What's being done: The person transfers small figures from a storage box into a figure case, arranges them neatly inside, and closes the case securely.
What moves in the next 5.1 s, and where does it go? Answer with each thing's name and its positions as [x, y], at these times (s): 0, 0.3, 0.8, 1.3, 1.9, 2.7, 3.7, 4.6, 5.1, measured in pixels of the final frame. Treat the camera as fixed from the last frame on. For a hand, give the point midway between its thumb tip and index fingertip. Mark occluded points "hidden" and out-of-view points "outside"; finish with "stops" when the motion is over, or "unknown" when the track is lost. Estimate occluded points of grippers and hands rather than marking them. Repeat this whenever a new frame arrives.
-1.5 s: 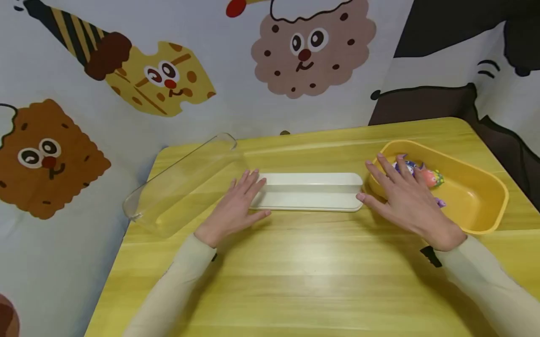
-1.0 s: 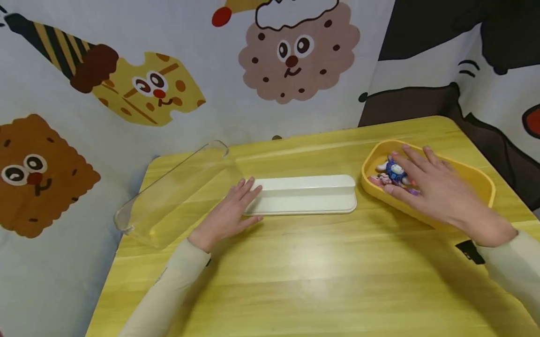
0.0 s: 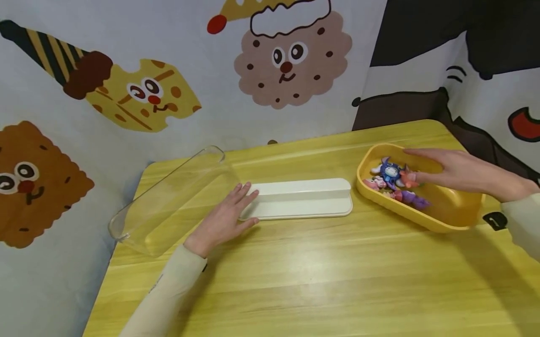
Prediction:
coral pink figure with green shorts: [409, 178] [409, 178] [409, 178] [408, 178] [412, 170] [361, 176] [268, 193] [253, 204] [254, 202]
right hand: [410, 165] [410, 173] [408, 180] [409, 181] [413, 170] [363, 175] [265, 192] [251, 209] [252, 207]

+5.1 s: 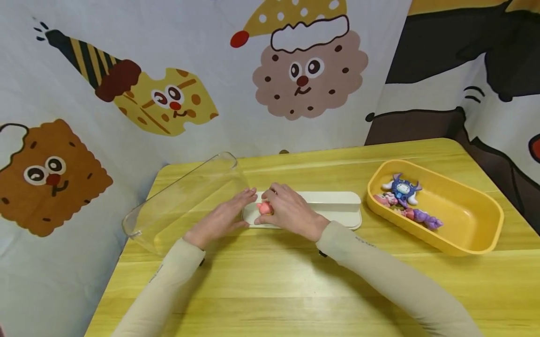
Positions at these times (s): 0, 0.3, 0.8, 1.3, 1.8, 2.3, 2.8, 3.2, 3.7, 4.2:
coral pink figure with green shorts: [264, 209] [266, 211] [256, 209] stops
right hand: [262, 214] [266, 212] [256, 210] [254, 211] [268, 203] [314, 179] [374, 155] [399, 153] [405, 163] [404, 172]

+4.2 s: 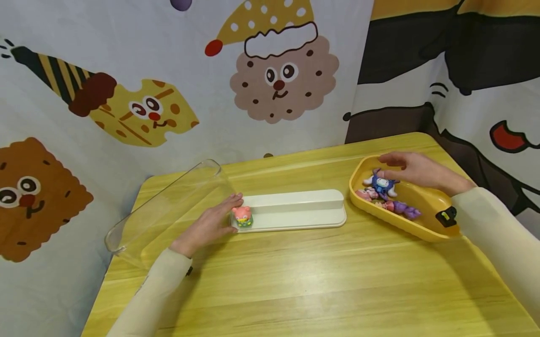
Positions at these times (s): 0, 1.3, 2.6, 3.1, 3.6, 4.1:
blue Stitch figure: [382, 184] [383, 183] [341, 176] [319, 183] [290, 193] [272, 206]
right hand: [382, 167] [383, 181] [342, 178] [318, 185] [289, 198] [271, 211]

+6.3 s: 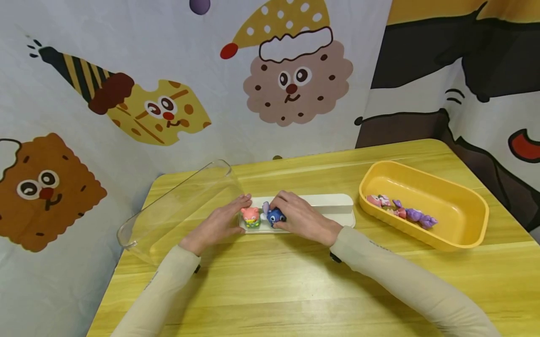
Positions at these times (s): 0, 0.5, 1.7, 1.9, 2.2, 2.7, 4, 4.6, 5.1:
right hand: [273, 219] [276, 215] [367, 172] [375, 172] [380, 176] [378, 186] [374, 196] [376, 195] [379, 192]

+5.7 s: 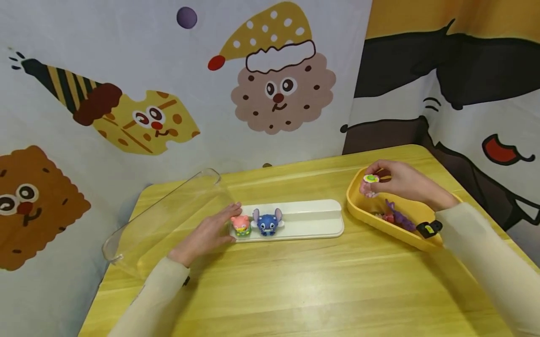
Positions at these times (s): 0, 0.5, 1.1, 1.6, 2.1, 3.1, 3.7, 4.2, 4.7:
pink figure with green and white cap: [369, 185] [350, 192] [318, 204] [300, 217] [296, 220] stops
right hand: [368, 182] [353, 189] [320, 204] [301, 215] [298, 219] [294, 221] [293, 222] [309, 208] [351, 181]

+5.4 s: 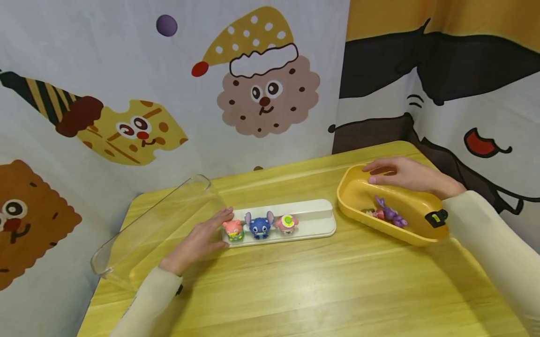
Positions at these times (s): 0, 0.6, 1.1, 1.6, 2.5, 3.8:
purple rabbit figure: [391, 215] [391, 215] [391, 215] [393, 215] [393, 197] [345, 204]
right hand: [369, 176] [384, 184] [388, 202] [391, 211] [392, 198] [344, 204]

